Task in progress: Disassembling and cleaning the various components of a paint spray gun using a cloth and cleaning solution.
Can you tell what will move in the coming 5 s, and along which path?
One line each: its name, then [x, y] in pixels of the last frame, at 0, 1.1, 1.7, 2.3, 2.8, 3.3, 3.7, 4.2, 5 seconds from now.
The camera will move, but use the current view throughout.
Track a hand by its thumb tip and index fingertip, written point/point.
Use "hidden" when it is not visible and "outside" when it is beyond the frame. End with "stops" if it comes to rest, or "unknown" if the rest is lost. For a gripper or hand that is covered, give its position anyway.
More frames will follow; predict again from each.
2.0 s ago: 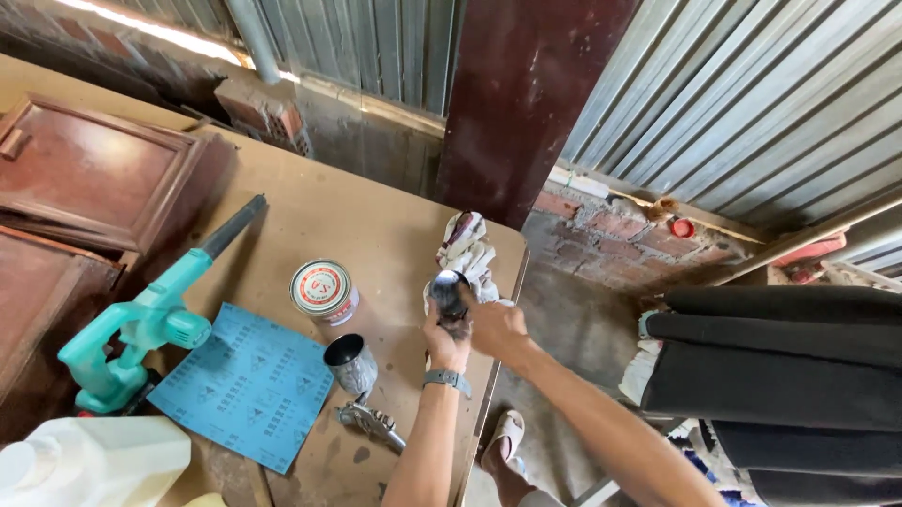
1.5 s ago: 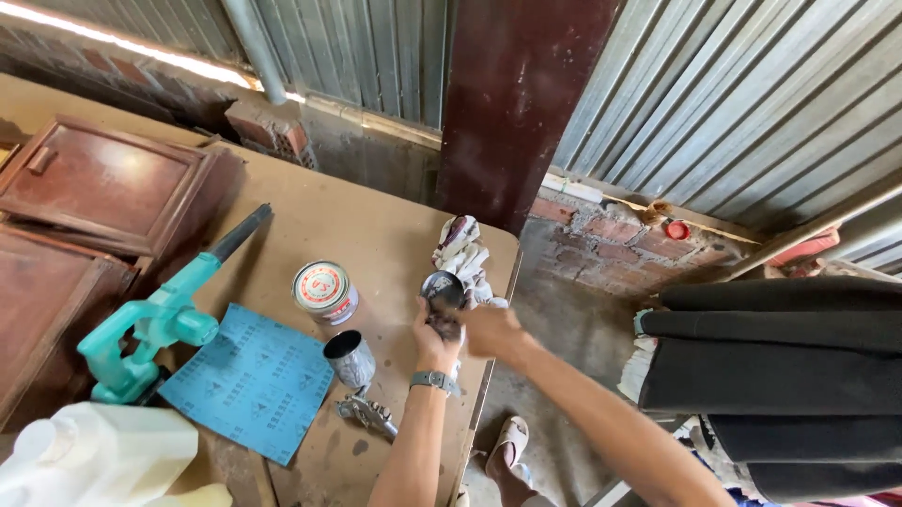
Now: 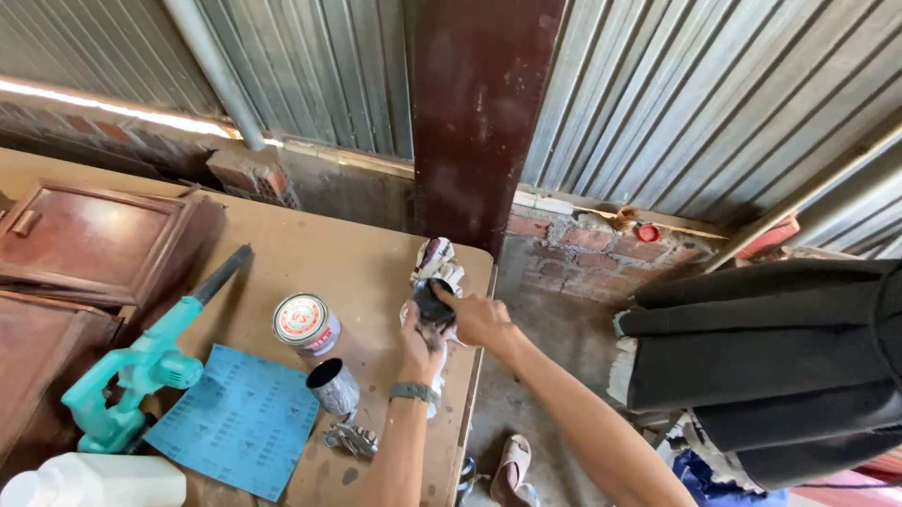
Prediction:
round black spray cup lid: [434, 299] [437, 305] [442, 294] [442, 291] [452, 299] [456, 296] [450, 312] [436, 320] [431, 314]
left hand: [409, 298]/[428, 294] [432, 296]/[412, 286] [439, 290]/[428, 276] [433, 268]/[415, 271] [433, 287]/[434, 284] [443, 290]/[439, 297] [437, 303]/[430, 305] [426, 309]/[415, 320] [427, 323]/[409, 319]
right hand: [455, 335]/[435, 293] [448, 301]/[451, 310] [458, 293]/[454, 294] [460, 291]/[453, 296] [460, 285]/[457, 288] [466, 307]/[466, 289] [459, 317]/[457, 287] [439, 325]/[427, 291] [432, 326]/[430, 310]

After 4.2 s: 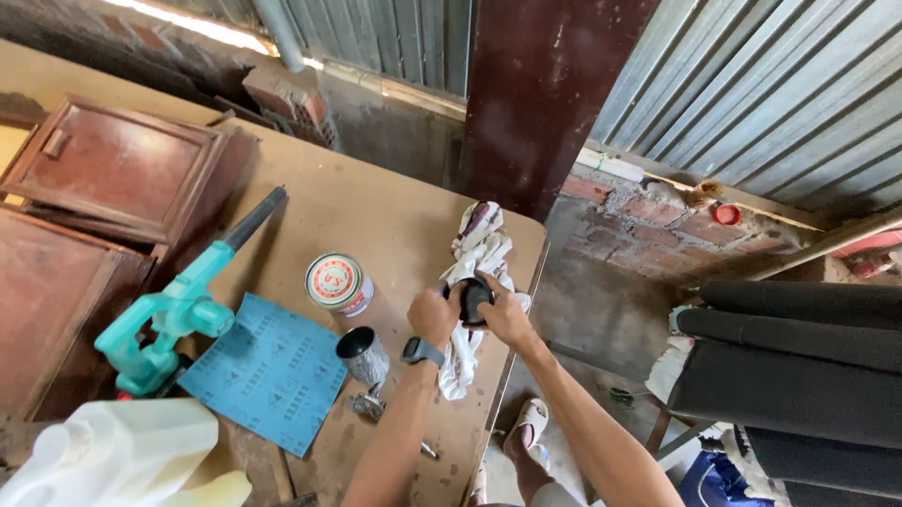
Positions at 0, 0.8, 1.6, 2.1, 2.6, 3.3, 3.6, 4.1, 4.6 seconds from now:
round black spray cup lid: [474, 300] [468, 291] [466, 298] [426, 335] [424, 303] [456, 281] [472, 270] [491, 277] hidden
stained white cloth with maroon trim: [476, 276] [476, 276] [476, 276] [476, 276] [485, 267] [468, 287] [479, 289] [511, 340] [503, 299]
left hand: [463, 284]/[450, 293] [463, 299]/[444, 290] [453, 296]/[438, 290] [418, 334]/[420, 333] [398, 295]/[421, 281] [441, 276]/[462, 268] [441, 262]/[466, 254] [468, 272]/[508, 275] [520, 285]/[503, 274]
right hand: [478, 313]/[469, 271] [468, 306]/[468, 288] [475, 311]/[477, 279] [466, 300]/[476, 262] [504, 260]/[514, 262] [472, 284]/[483, 268] [470, 308]/[468, 296] [501, 303]/[523, 300] [512, 261]/[503, 296]

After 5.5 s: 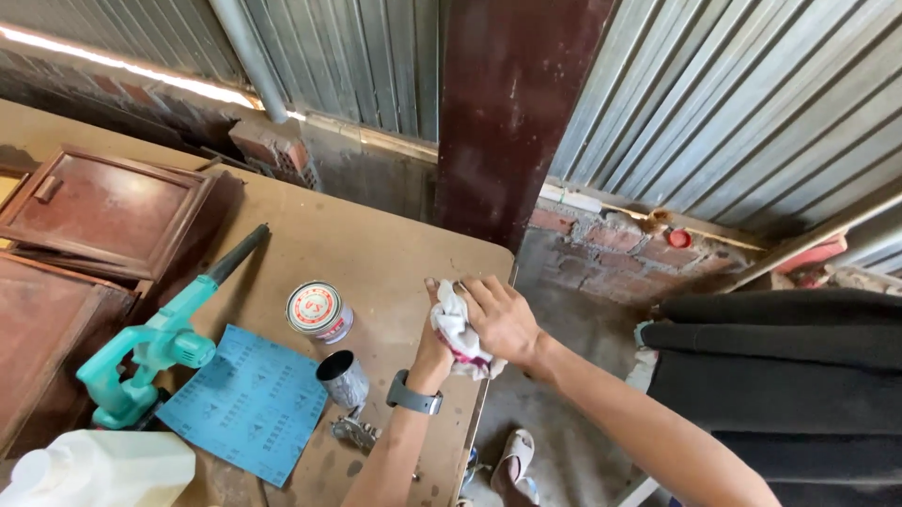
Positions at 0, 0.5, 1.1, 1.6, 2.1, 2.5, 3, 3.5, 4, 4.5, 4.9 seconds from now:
round black spray cup lid: hidden [431, 296] [436, 305] [440, 313] [434, 322] [432, 310] [446, 310] [459, 309] [456, 303] [449, 313] [432, 311]
stained white cloth with maroon trim: [461, 334] [458, 321] [475, 321] [456, 320] [468, 316] [458, 298] [459, 333] [487, 319] [483, 321] [453, 385] [466, 303]
left hand: [448, 301]/[465, 318] [424, 304]/[435, 289] [410, 298]/[446, 321] [437, 316]/[445, 297] [439, 307]/[451, 305] [426, 256]/[445, 272] [445, 300]/[457, 290] [450, 288]/[467, 274] [472, 290]/[469, 291] [456, 303]/[457, 303] [437, 296]/[443, 312]
right hand: [465, 309]/[460, 296] [441, 307]/[460, 290] [455, 310]/[443, 298] [436, 325]/[449, 322] [449, 318]/[461, 305] [457, 294]/[457, 284] [435, 315]/[446, 298] [479, 312]/[483, 301] [461, 304]/[476, 314] [458, 326]/[463, 334] [460, 308]/[469, 302]

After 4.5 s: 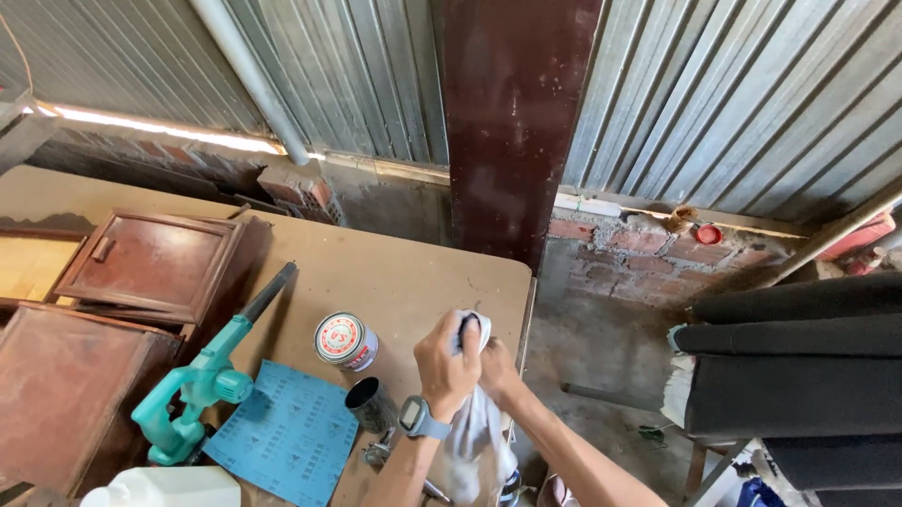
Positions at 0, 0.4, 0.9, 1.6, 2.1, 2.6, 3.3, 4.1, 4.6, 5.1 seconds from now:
round black spray cup lid: [467, 330] [448, 330] [452, 349] [445, 381] [502, 443] outside outside outside outside [509, 407]
stained white cloth with maroon trim: [475, 401] [479, 318] [473, 370] [556, 407] [559, 461] outside outside outside outside [539, 407]
left hand: [472, 320]/[473, 319] [451, 314]/[460, 329] [449, 313]/[440, 311] [413, 362]/[453, 359] [527, 394]/[548, 396] [581, 499]/[596, 486] outside outside/[556, 504] outside/[495, 454] [485, 395]/[509, 373]
right hand: [481, 342]/[487, 349] [479, 323]/[487, 317] [475, 334]/[480, 330] [572, 377]/[574, 359] [546, 477]/[578, 399] outside outside outside/[693, 465] outside [544, 421]/[523, 401]

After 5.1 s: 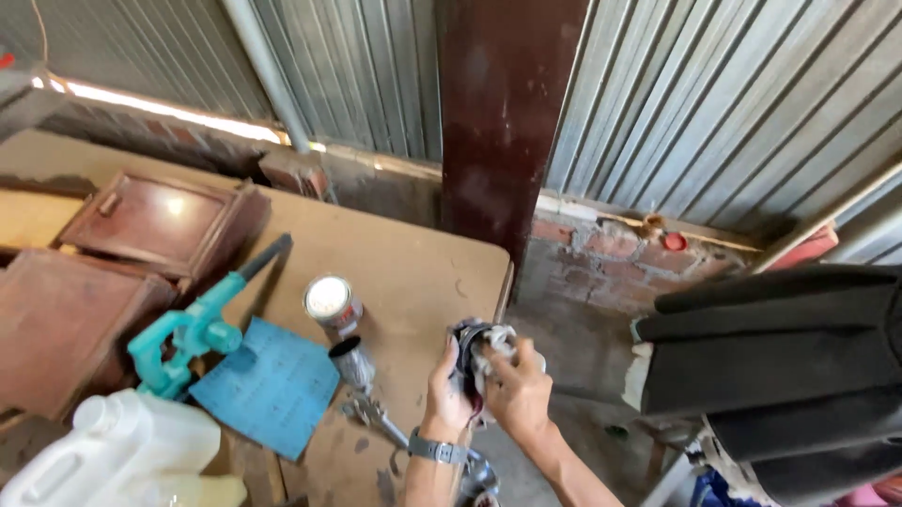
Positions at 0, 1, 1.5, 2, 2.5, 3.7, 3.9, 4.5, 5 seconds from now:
round black spray cup lid: [472, 352] [459, 306] [290, 364] [313, 361] [355, 343] [435, 299] [439, 274] [439, 252] [403, 338]
stained white cloth with maroon trim: [500, 359] [487, 360] [450, 252] [455, 323] stops
metal paint spray gun with cup: [362, 394] [362, 394] [362, 394] [362, 394] [371, 403] [465, 338] [468, 307] [459, 301] [384, 383]
left hand: [452, 339]/[475, 323] [450, 291]/[453, 273] [304, 343]/[288, 343] [328, 345]/[310, 350] [368, 340]/[363, 332] [455, 323]/[457, 259] [463, 287]/[461, 240] [456, 263]/[445, 234] [414, 348]/[410, 329]
right hand: [504, 371]/[485, 350] [481, 318]/[465, 305] [477, 197]/[495, 188] [440, 351]/[448, 314] [379, 439]/[388, 421] [479, 404]/[477, 363] [478, 365]/[499, 325] [473, 354]/[470, 336] [376, 432]/[381, 404]

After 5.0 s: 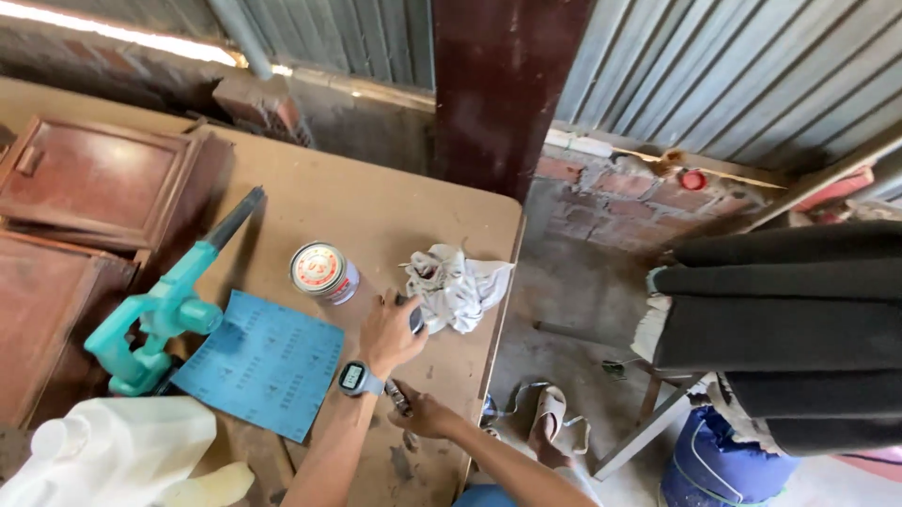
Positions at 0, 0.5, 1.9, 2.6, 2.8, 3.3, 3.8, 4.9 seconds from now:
round black spray cup lid: [413, 315] [406, 312] [447, 282] [505, 290] [504, 283] [514, 282] [513, 289] hidden
stained white cloth with maroon trim: [457, 287] [457, 287] [502, 308] [533, 301] [516, 308] [526, 345] [564, 295] [538, 326]
left hand: [425, 326]/[419, 305] [425, 313]/[410, 301] [423, 275]/[435, 261] [497, 288]/[515, 266] [491, 288]/[516, 266] [491, 279]/[515, 257] [502, 282]/[509, 245] [504, 287]/[514, 289]
right hand: [389, 414]/[390, 380] [383, 414]/[397, 400] [521, 336]/[508, 256] [532, 309]/[519, 295] [520, 335]/[515, 308] [561, 334]/[557, 324] [586, 313]/[585, 312] [529, 296]/[520, 274]

